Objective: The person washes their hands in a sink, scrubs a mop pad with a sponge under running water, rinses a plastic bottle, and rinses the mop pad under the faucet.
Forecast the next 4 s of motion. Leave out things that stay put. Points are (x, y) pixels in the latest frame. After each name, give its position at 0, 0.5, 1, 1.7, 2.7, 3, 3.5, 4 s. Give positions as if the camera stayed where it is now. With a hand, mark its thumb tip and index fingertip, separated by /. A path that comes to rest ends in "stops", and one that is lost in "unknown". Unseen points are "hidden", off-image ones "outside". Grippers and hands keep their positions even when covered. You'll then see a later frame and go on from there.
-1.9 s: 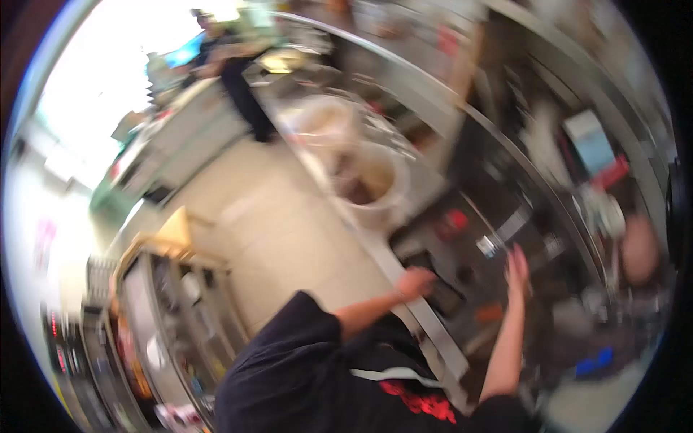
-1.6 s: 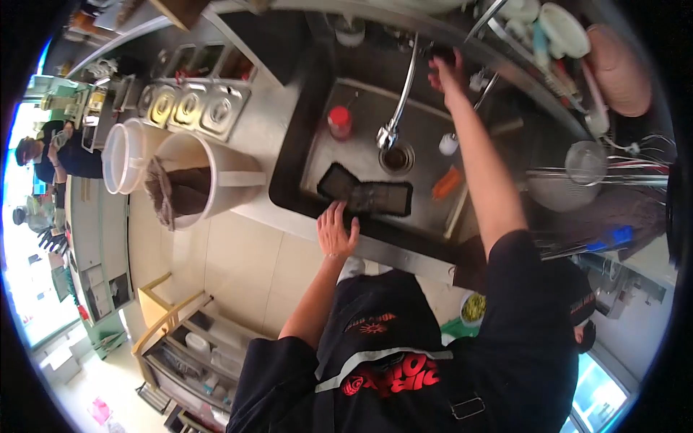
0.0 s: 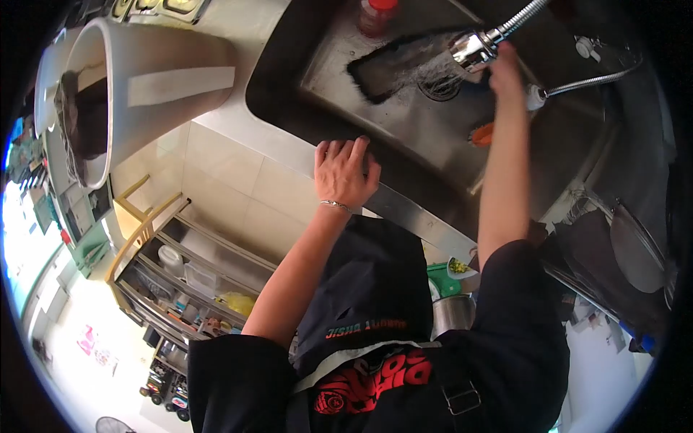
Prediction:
dark blue mop pad: (417, 62) (417, 32) (380, 70) stops
orange scrub brush: (482, 134) (482, 134) (482, 134) (482, 134) (482, 134) (482, 134) (498, 126) (492, 121)
left hand: (368, 156)/(365, 140) (364, 156)/(362, 140) (370, 152)/(366, 141) (433, 75)/(436, 71) (445, 76)/(448, 63) (409, 78)/(412, 70) (482, 34)/outside (475, 30)/(463, 8)
right hand: (474, 41)/(477, 38) (389, 61)/(411, 46) (401, 55)/(404, 47) (452, 71)/(443, 64) (460, 69)/(450, 73) (465, 110)/(486, 104) (480, 123)/(508, 131) (475, 129)/(505, 125)

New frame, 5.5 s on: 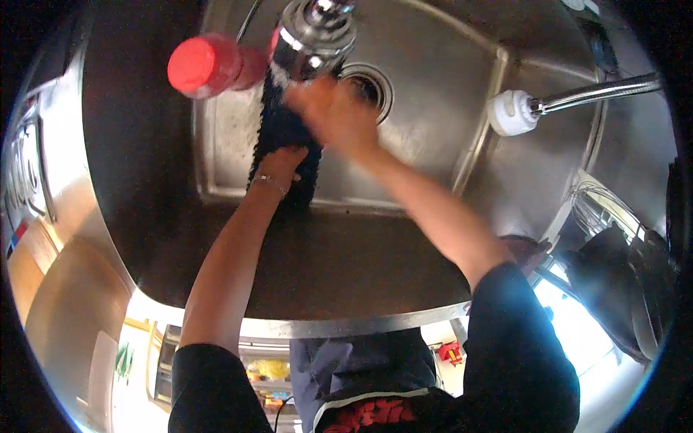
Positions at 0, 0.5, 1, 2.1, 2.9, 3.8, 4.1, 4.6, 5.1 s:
dark blue mop pad: (288, 135) (290, 121) (293, 88) (298, 123) (310, 125) (312, 126) (312, 124) (310, 140) (315, 120)
orange scrub brush: (309, 95) (339, 38) (306, 115) (275, 75) (276, 49) (287, 74) (305, 87) (293, 123) (415, 53)
left hand: (293, 172)/(304, 149) (292, 175)/(298, 155) (287, 174)/(294, 156) (304, 180)/(312, 156) (306, 193)/(313, 175) (313, 187)/(307, 172) (311, 177)/(302, 166) (312, 184)/(302, 174) (314, 195)/(310, 187)
right hand: (326, 89)/(327, 73) (321, 66)/(318, 56) (304, 107)/(305, 89) (299, 93)/(301, 80) (302, 77)/(307, 65) (320, 76)/(325, 72) (331, 92)/(334, 80) (320, 80)/(334, 75) (354, 52)/(368, 43)

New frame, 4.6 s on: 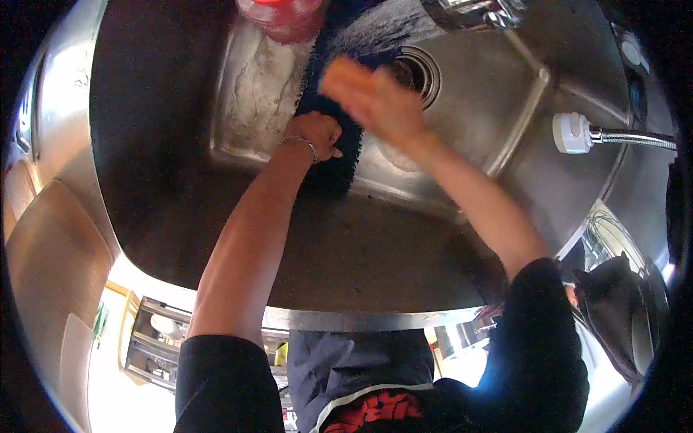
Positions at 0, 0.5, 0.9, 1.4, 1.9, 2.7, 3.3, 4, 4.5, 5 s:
dark blue mop pad: (338, 114) (347, 93) (331, 104) (330, 89) (328, 100) (342, 86) (339, 84) (347, 89) (358, 100) (576, 164)
orange scrub brush: (346, 80) (486, 43) (372, 90) (410, 28) (325, 32) outside outside (487, 61) (476, 50) (476, 50)
left hand: (334, 159)/(325, 146) (334, 172)/(330, 163) (333, 168)/(326, 159) (329, 164)/(318, 153) (327, 172)/(320, 161) (335, 167)/(328, 157) (335, 167)/(330, 155) (343, 166)/(335, 155) (338, 161)/(307, 168) (524, 100)/(543, 151)
right hand: (369, 51)/(381, 50) (410, 31)/(424, 26) (381, 51)/(394, 36) (377, 60)/(380, 45) (334, 47)/(342, 29) outside (350, 0)/outside (421, 32)/(442, 8) (439, 96)/(454, 89) (627, 177)/(618, 139)

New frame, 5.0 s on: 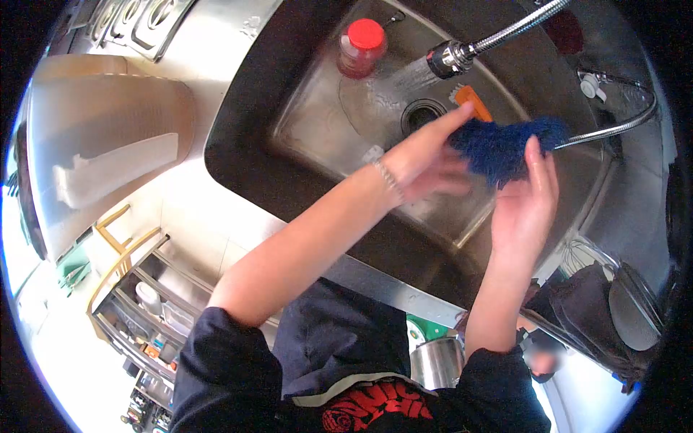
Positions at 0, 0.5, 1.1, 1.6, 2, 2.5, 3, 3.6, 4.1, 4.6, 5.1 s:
dark blue mop pad: (504, 149) (406, 108) (374, 108) (371, 116) (378, 117) (370, 132) (382, 131) (380, 129) (390, 115) (380, 119) (388, 118)
orange scrub brush: (472, 104) (472, 104) (457, 104) (400, 113) (439, 83) (390, 110) (395, 93) (399, 76) (434, 51) (399, 68) (449, 66)
left hand: (468, 115)/(490, 152) (403, 121)/(404, 114) (347, 143)/(363, 122) (359, 162)/(364, 149) (356, 165)/(362, 153) (357, 172)/(364, 160) (369, 175)/(376, 161) (366, 172)/(370, 161) (364, 174)/(368, 159) (378, 154)/(386, 129) (369, 172)/(367, 154)
right hand: (533, 145)/(531, 132) (425, 167)/(421, 164) (447, 113)/(465, 93) (404, 99)/(407, 89) (420, 96)/(423, 87) (400, 102)/(397, 90) (393, 96)/(401, 88) (413, 86)/(417, 75) (419, 76)/(435, 61) (401, 98)/(410, 80) (438, 64)/(449, 52)

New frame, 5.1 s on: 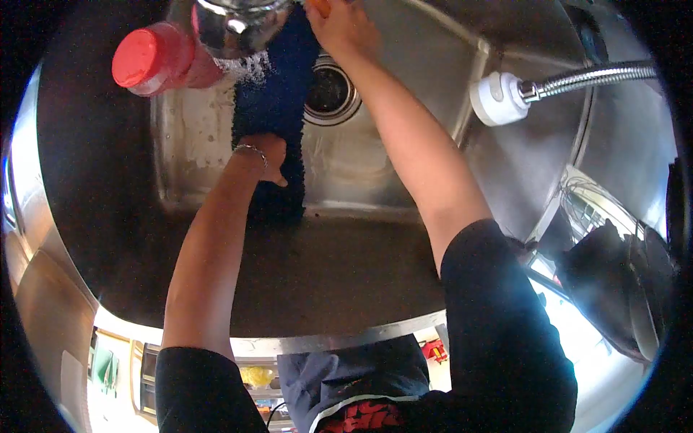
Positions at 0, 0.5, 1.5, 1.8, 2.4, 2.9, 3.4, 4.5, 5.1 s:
dark blue mop pad: (275, 108) (270, 114) (282, 101) (276, 98) (259, 96) (285, 99) (291, 96) (376, 147) (393, 149)
orange scrub brush: (318, 9) (288, 68) (297, 11) (283, 40) (276, 76) (283, 24) outside (407, 28) (407, 28)
left hand: (280, 185)/(270, 163) (280, 186)/(270, 166) (291, 161)/(287, 146) (306, 85)/(299, 73) (294, 80)/(293, 72) (302, 147)/(298, 123) (296, 181)/(287, 159) (345, 149)/(350, 144) (377, 161)/(368, 135)
right hand: (303, 13)/outside (284, 63)/(296, 51) (294, 59)/(302, 47) (279, 48)/(267, 24) (261, 76)/(256, 59) (278, 54)/(275, 47) outside (432, 161)/(443, 144) (424, 176)/(354, 176)

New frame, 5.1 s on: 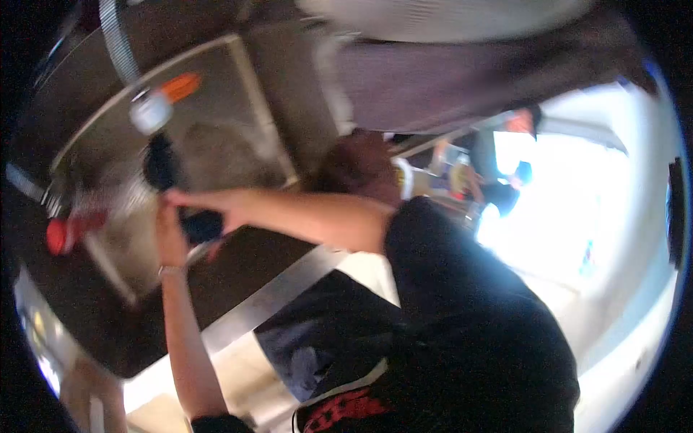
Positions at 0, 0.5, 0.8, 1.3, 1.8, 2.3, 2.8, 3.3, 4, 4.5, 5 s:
dark blue mop pad: (173, 189) (168, 197) (173, 192) (195, 208) (194, 219) (214, 210) (254, 167) (252, 169) (252, 169) (252, 169) (259, 146)
chrome flexible spray faucet: (54, 202) (54, 202) (54, 202) (54, 202) (57, 207) (61, 212) (64, 217) (62, 238) (44, 268) (52, 274) (65, 264)
left hand: (172, 203)/(170, 190) (126, 198)/(146, 188) (151, 180)/(165, 172) (190, 177)/(183, 170) (184, 196)/(174, 202) (190, 215)/(181, 202) unknown
right hand: (176, 193)/(169, 222) (165, 208)/(159, 217) (178, 187)/(163, 198) (193, 234)/(201, 232) (203, 233)/(200, 214) (224, 239)/(236, 215) (280, 191)/(274, 146) (278, 193)/(278, 151) (279, 192)/(275, 149) (278, 192)/(277, 149) (273, 176)/(283, 135)

